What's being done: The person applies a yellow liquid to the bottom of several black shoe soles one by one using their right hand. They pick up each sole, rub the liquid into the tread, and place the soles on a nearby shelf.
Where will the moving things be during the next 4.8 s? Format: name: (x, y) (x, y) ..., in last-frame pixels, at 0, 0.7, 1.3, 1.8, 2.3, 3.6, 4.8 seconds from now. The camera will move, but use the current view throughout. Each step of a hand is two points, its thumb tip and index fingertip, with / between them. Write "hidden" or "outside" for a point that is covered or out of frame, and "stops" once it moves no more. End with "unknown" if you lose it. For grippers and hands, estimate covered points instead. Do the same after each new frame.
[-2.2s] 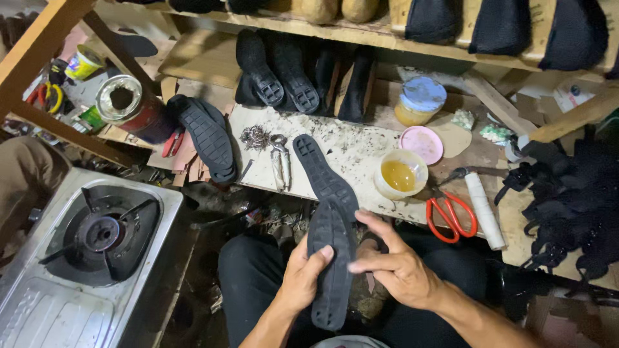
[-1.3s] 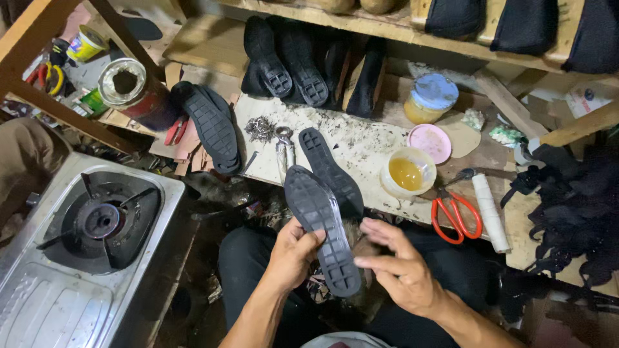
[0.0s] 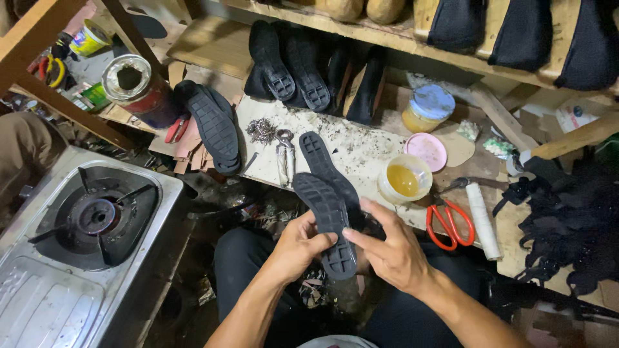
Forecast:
black rubber shoe sole: (327, 224) (314, 236) (334, 242) (330, 257) (337, 264) (341, 264) (333, 230)
left hand: (334, 236)/(339, 221) (323, 262)/(338, 244) (335, 251)/(339, 232) (327, 250)/(329, 220) (335, 252)/(339, 219) (340, 260)/(343, 222) (332, 250)/(335, 209)
right hand: (368, 243)/(352, 232) (381, 239)/(388, 192) (380, 200)/(392, 171) (395, 216)/(399, 211) (380, 236)/(362, 221) (374, 246)/(354, 231) (371, 245)/(353, 230)

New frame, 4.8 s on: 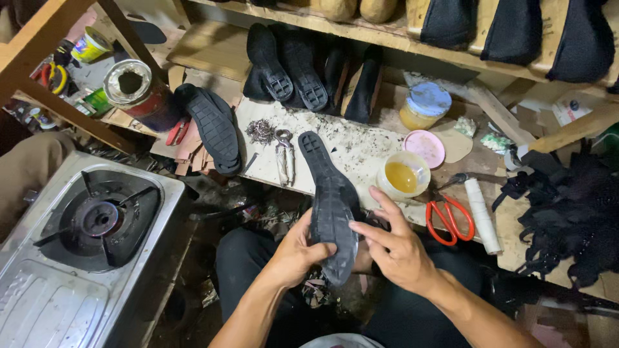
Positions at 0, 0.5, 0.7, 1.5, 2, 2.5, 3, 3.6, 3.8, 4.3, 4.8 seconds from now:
black rubber shoe sole: (334, 228) (319, 207) (317, 208) (316, 276) (324, 263) (320, 264) (324, 269) (310, 267) (306, 271) (330, 233) (330, 226)
left hand: (333, 248)/(335, 207) (327, 225)/(320, 193) (332, 231)/(317, 197) (275, 241)/(334, 229) (274, 232)/(340, 217) (270, 229)/(335, 214) (273, 231)/(340, 217) (274, 233)/(317, 226) (263, 243)/(310, 233) (264, 225)/(329, 202) (267, 219)/(329, 192)
right hand: (371, 242)/(353, 227) (364, 255)/(345, 250) (364, 253)/(356, 230) (386, 207)/(395, 179) (379, 240)/(362, 220) (330, 281)/(324, 254) (348, 244)/(340, 221) (394, 200)/(404, 186) (398, 201)/(403, 190) (341, 283)/(326, 260) (333, 299)/(320, 276)

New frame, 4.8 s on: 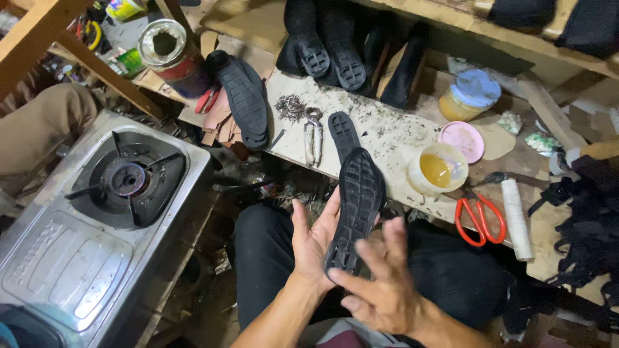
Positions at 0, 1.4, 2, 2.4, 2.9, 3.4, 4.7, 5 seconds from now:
black rubber shoe sole: (355, 213) (398, 46) (377, 67) stops
black rubber shoe sole: (346, 139) (346, 139) (346, 139) (346, 139) (364, 151) (385, 212) (380, 261) (377, 250)
left hand: (290, 198)/(357, 178) (263, 218)/(293, 187) (276, 226)/(299, 204) (299, 221)/(320, 206) (339, 216)/(345, 203) (356, 229)/(335, 190) (351, 241)/(365, 238) (347, 228)/(359, 222)
right hand: (350, 286)/(339, 262) (394, 98)/(427, 55) (348, 179)/(354, 144) (371, 187)/(381, 157) (370, 224)/(367, 194) (366, 244)/(366, 215) (409, 224)/(389, 209) (389, 254)/(376, 241)

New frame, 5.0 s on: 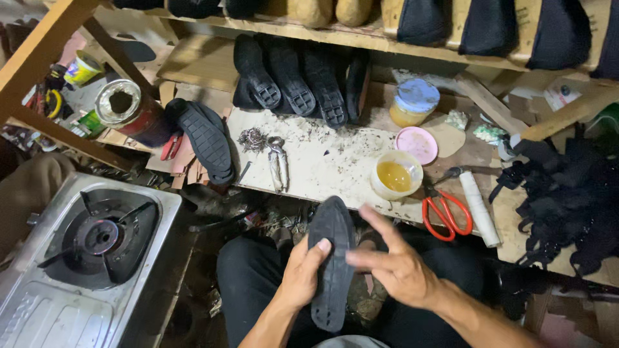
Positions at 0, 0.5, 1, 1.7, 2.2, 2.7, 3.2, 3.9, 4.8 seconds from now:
black rubber shoe sole: (332, 263) (333, 245) (322, 245) (331, 241) (328, 232) (305, 210) (352, 264) (327, 259) (344, 255)
left hand: (325, 245)/(337, 236) (335, 255)/(338, 236) (324, 258)/(326, 233) (331, 260)/(336, 223) (333, 250)/(334, 214) (340, 247)/(330, 216) (338, 279)/(355, 259) (325, 257)/(328, 227) (341, 255)/(345, 224)
right hand: (369, 262)/(352, 252) (374, 225)/(376, 200) (391, 200)/(403, 192) (371, 252)/(355, 248) (366, 255)/(350, 250) (362, 255)/(363, 222) (372, 243)/(364, 203) (393, 201)/(404, 198) (371, 254)/(352, 247)

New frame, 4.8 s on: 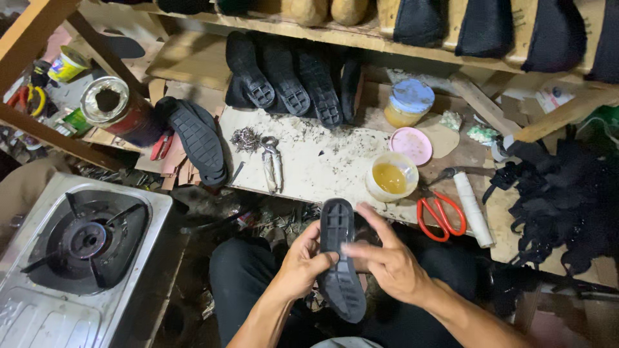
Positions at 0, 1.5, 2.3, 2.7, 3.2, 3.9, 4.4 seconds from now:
black rubber shoe sole: (340, 259) (327, 226) (324, 234) (321, 285) (304, 277) (318, 271) (314, 270)
left hand: (336, 257)/(340, 225) (330, 246)/(328, 213) (325, 288)/(330, 246) (288, 253)/(336, 246) (259, 244)/(312, 223) (269, 235)/(331, 221) (264, 232)/(323, 214)
right hand: (366, 256)/(347, 248) (373, 247)/(353, 240) (367, 254)/(364, 203) (352, 236)/(353, 202) (382, 190)/(396, 180) (346, 255)/(339, 231) (336, 280)/(341, 263)

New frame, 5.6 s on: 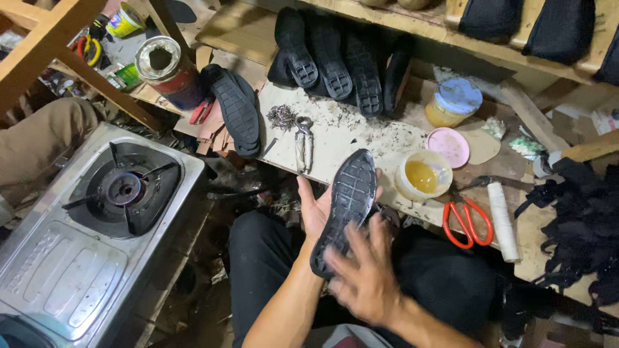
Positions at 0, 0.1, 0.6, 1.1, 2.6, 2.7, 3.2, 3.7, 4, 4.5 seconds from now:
black rubber shoe sole: (345, 211) (342, 208) (324, 209) (338, 173) (394, 69) stops
black rubber shoe sole: (235, 108) (235, 108) (235, 108) (235, 108) (235, 108) (235, 108) (232, 104) (251, 195) (300, 276) (295, 263)
left hand: (294, 178)/(361, 163) (291, 178)/(355, 162) (278, 181)/(313, 155) (258, 194)/(286, 167) (258, 181)/(248, 163) (253, 158)/(230, 137) (256, 131)/(225, 102) (220, 176)/(221, 164) (300, 241)/(309, 242) (296, 251)/(302, 241)
right hand: (336, 278)/(332, 250) (329, 292)/(323, 262) (333, 271)/(341, 234) (370, 222)/(375, 186) (377, 265)/(382, 245) (369, 269)/(372, 242) (354, 274)/(357, 247) (382, 262)/(381, 238) (410, 206)/(419, 185) (402, 196)/(415, 180)

